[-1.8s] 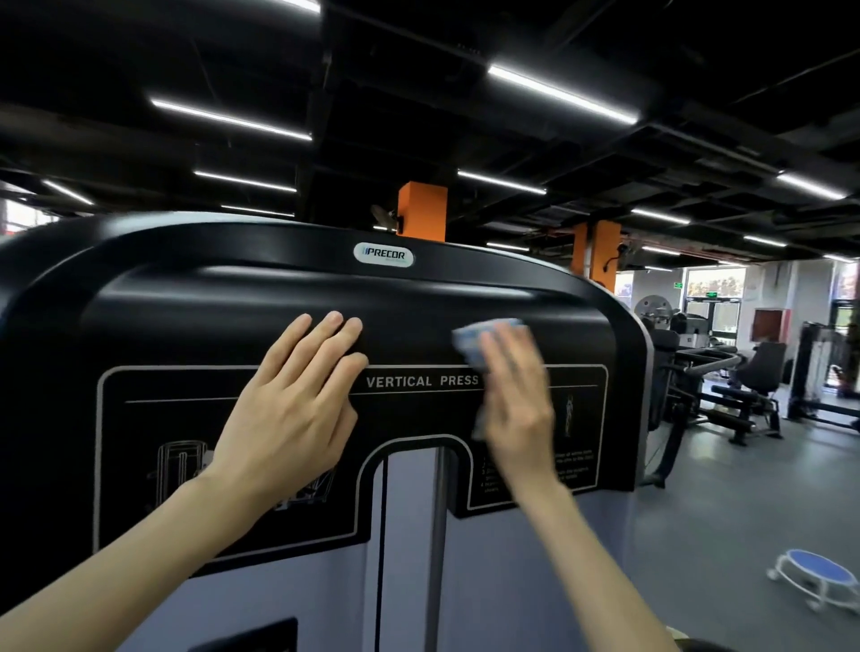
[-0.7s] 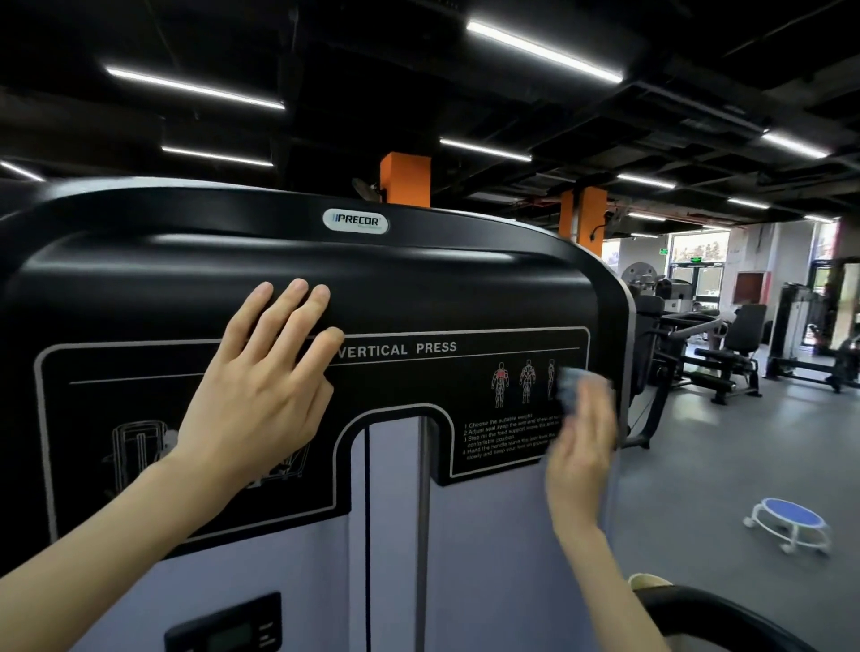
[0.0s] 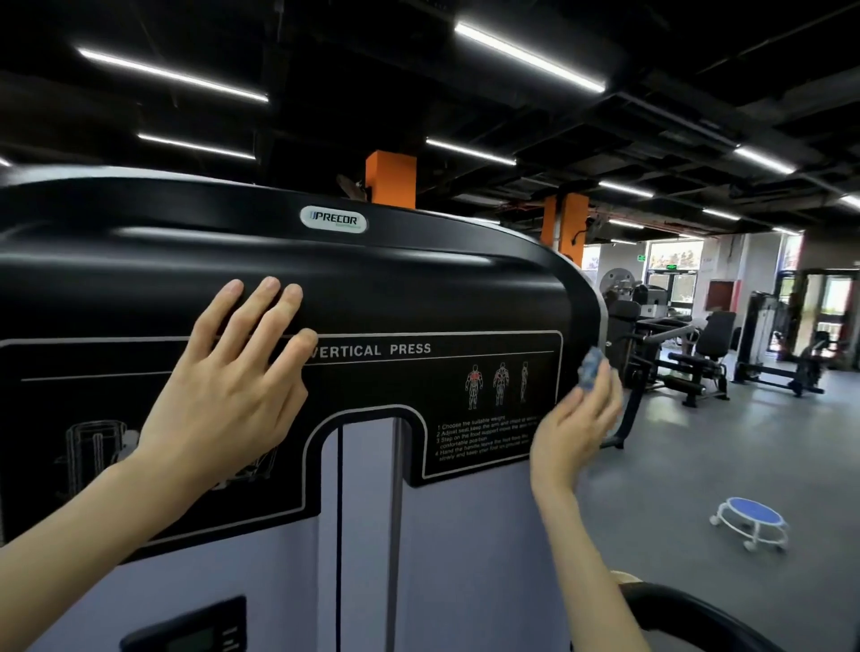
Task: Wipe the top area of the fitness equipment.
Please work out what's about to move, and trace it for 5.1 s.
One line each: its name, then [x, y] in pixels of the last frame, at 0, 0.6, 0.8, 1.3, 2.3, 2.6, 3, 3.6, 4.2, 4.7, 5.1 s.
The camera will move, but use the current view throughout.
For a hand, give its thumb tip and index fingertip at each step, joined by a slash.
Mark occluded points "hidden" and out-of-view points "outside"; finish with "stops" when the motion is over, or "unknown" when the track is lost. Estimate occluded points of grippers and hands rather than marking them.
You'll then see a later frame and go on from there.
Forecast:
blue patterned cleaning cloth: [590, 368] [605, 374] [592, 349] [525, 333] [8, 354] [51, 246] outside [197, 332] [311, 300] [368, 314] [189, 247]
left hand: [292, 355]/[294, 325] [293, 357]/[295, 327] [296, 360]/[298, 330] [250, 366]/[272, 318] outside outside outside outside outside outside outside
right hand: [581, 386]/[600, 359] [608, 388]/[620, 371] [592, 360]/[610, 341] [510, 351]/[564, 333] [67, 382]/[35, 312] [88, 278]/[62, 210] [55, 496]/outside [245, 347]/[202, 310] [321, 331]/[332, 273] [367, 351]/[393, 302] [210, 260]/[197, 210]

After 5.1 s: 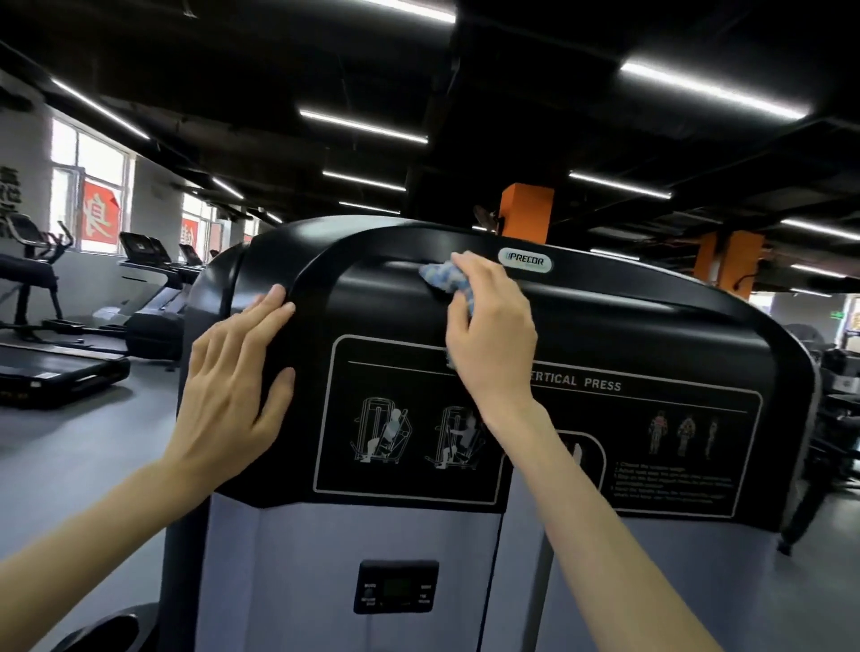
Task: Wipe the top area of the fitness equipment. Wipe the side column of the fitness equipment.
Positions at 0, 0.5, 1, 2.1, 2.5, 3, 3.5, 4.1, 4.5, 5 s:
blue patterned cleaning cloth: [447, 280] [338, 207] [302, 218] [243, 372] [255, 262] [245, 246] [221, 245] [247, 260] [255, 404] [245, 371]
left hand: [291, 366]/[287, 302] [224, 317]/[253, 279] [209, 311]/[242, 279] [173, 324]/[198, 259] [186, 318]/[208, 262] [204, 312]/[215, 269] [240, 334]/[248, 289] [268, 337]/[282, 293] [283, 364]/[298, 322] [282, 367]/[291, 318]
right hand: [461, 291]/[457, 253] [346, 207]/[337, 189] [294, 218]/[290, 208] [236, 399]/[249, 350] [247, 279]/[263, 241] [236, 247]/[252, 225] [215, 243]/[228, 226] [240, 274]/[252, 263] [235, 416]/[247, 431] [219, 378]/[252, 392]

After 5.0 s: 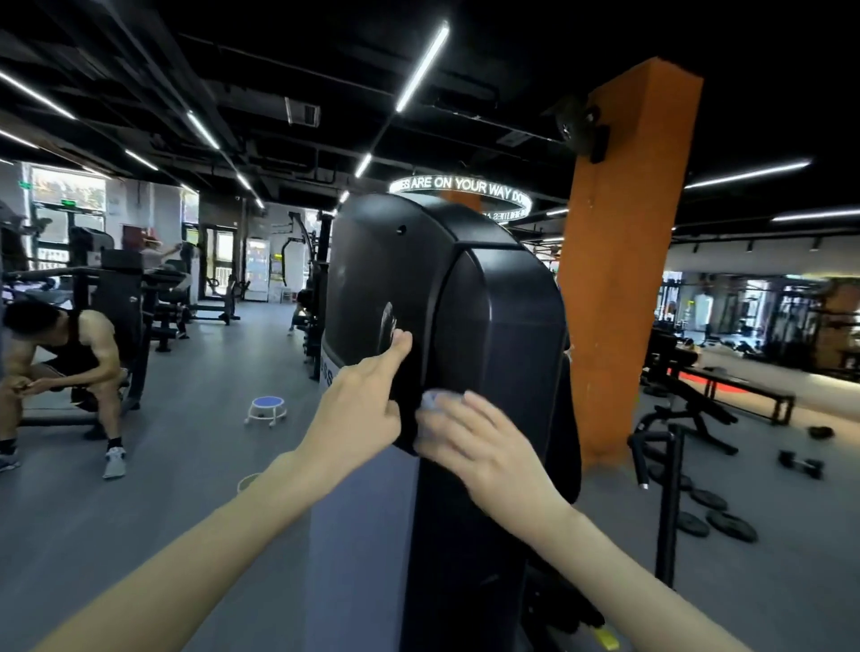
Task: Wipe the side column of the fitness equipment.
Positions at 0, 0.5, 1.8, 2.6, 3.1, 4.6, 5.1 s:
blue patterned cleaning cloth: [437, 405] [534, 278] [524, 261] [562, 315] [524, 334] [423, 610] [489, 575]
left hand: [382, 395]/[405, 322] [428, 396]/[429, 332] [418, 421]/[447, 352] [463, 406]/[463, 339] [420, 431]/[460, 341] [443, 420]/[430, 368] [467, 419]/[429, 373]
right hand: [450, 428]/[425, 428] [544, 294]/[542, 259] [538, 277]/[529, 241] [573, 323]/[585, 283] [537, 362]/[532, 323] [445, 621]/[433, 627] [512, 572]/[480, 583]

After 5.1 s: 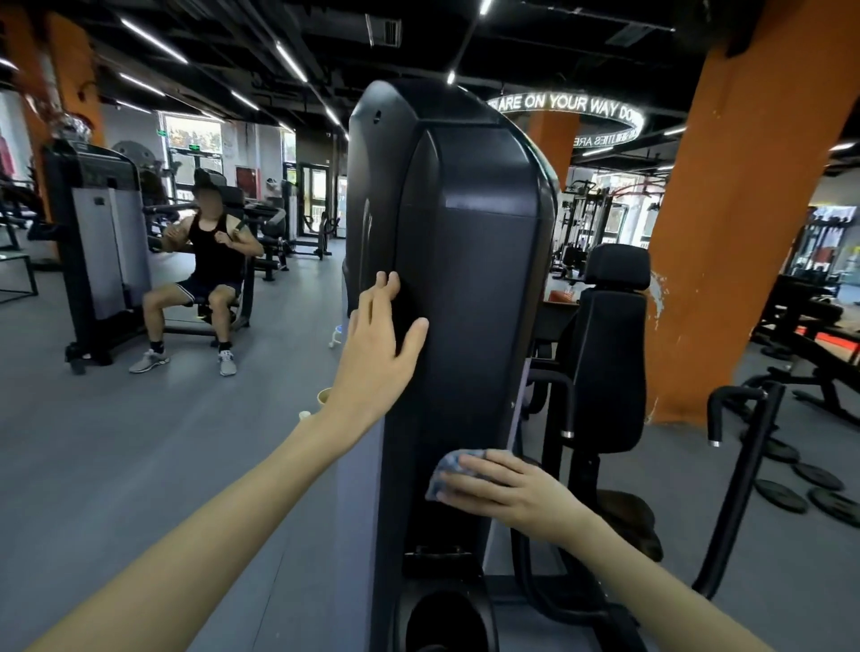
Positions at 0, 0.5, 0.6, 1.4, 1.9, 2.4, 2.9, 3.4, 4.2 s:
blue patterned cleaning cloth: [453, 473] [527, 323] [508, 416] [512, 332] [542, 285] [477, 291] [420, 536] [414, 579] [390, 506]
left hand: [424, 318]/[394, 271] [442, 319]/[393, 272] [439, 321]/[391, 273] [436, 326]/[393, 275] [437, 325]/[393, 273] [427, 341]/[394, 279] [415, 449]/[392, 378] [434, 457]/[386, 383] [379, 430]/[390, 392]
right hand: [479, 476]/[439, 478] [527, 338]/[552, 305] [510, 427]/[536, 397] [510, 342]/[541, 306] [538, 293]/[561, 259] [481, 332]/[483, 283] [458, 576]/[415, 519] [459, 642]/[415, 582] [394, 567]/[380, 544]

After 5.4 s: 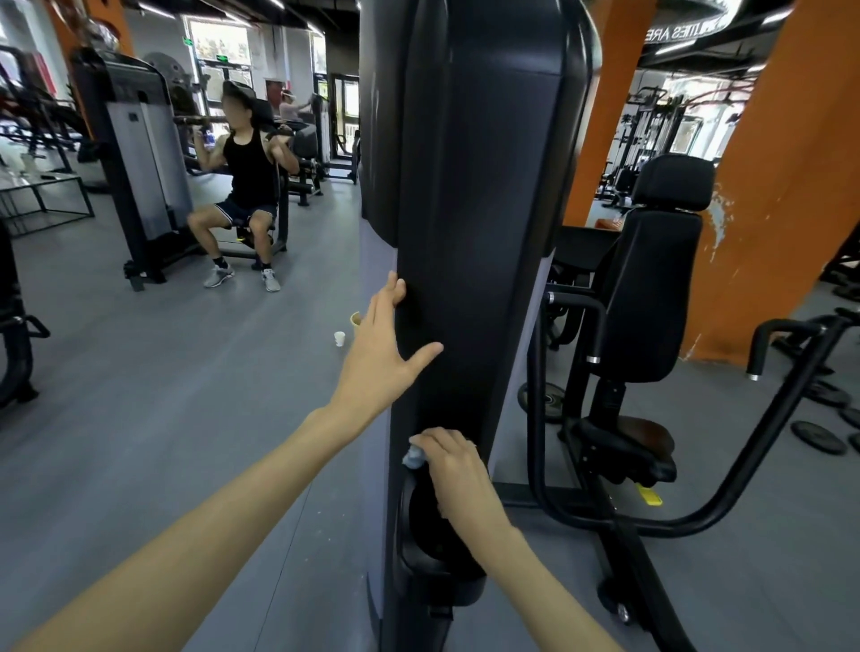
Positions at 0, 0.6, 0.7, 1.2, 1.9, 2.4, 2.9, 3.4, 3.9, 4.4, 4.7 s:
blue patterned cleaning cloth: [415, 456] [469, 468] [473, 487] [518, 479] [485, 364] [496, 298] [388, 394] [418, 446] [405, 503] [495, 493] [481, 523]
left hand: [440, 343]/[398, 275] [463, 373]/[400, 281] [463, 372]/[400, 282] [474, 372]/[392, 288] [460, 376]/[398, 287] [428, 389]/[396, 292] [340, 367]/[347, 311] [350, 401]/[393, 337] [364, 405]/[398, 334] [380, 393]/[401, 332] [387, 396]/[403, 332]
right hand: [439, 510]/[417, 459] [491, 496]/[473, 468] [497, 511]/[478, 484] [526, 475]/[515, 462] [511, 358]/[540, 339] [498, 317]/[523, 265] [406, 409]/[394, 407] [433, 464]/[410, 450] [432, 522]/[402, 521] [514, 506]/[486, 489] [500, 553]/[474, 523]

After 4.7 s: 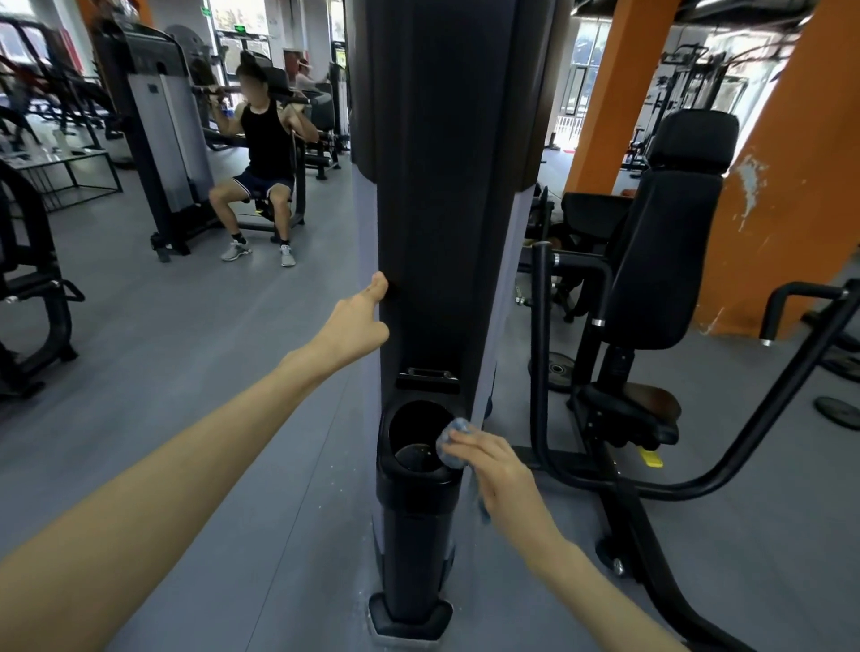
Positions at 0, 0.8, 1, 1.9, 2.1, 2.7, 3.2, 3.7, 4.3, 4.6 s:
blue patterned cleaning cloth: [454, 442] [469, 417] [460, 415] [391, 325] [382, 345] [381, 376] [368, 394] [375, 420] [384, 385] [387, 439]
left hand: [367, 324]/[385, 267] [366, 334]/[385, 269] [345, 337]/[382, 273] [309, 324]/[350, 302] [299, 347]/[336, 325] [343, 418]/[361, 381] [390, 453]/[377, 387] [386, 457]/[371, 388] [388, 453]/[371, 389] [373, 414]/[372, 389]
right hand: [470, 468]/[447, 442] [471, 418]/[471, 393] [464, 419]/[464, 385] [390, 373]/[375, 310] [381, 392]/[373, 326] [373, 399]/[376, 364] [356, 408]/[370, 381] [373, 446]/[382, 412] [392, 408]/[380, 383] [395, 471]/[381, 435]

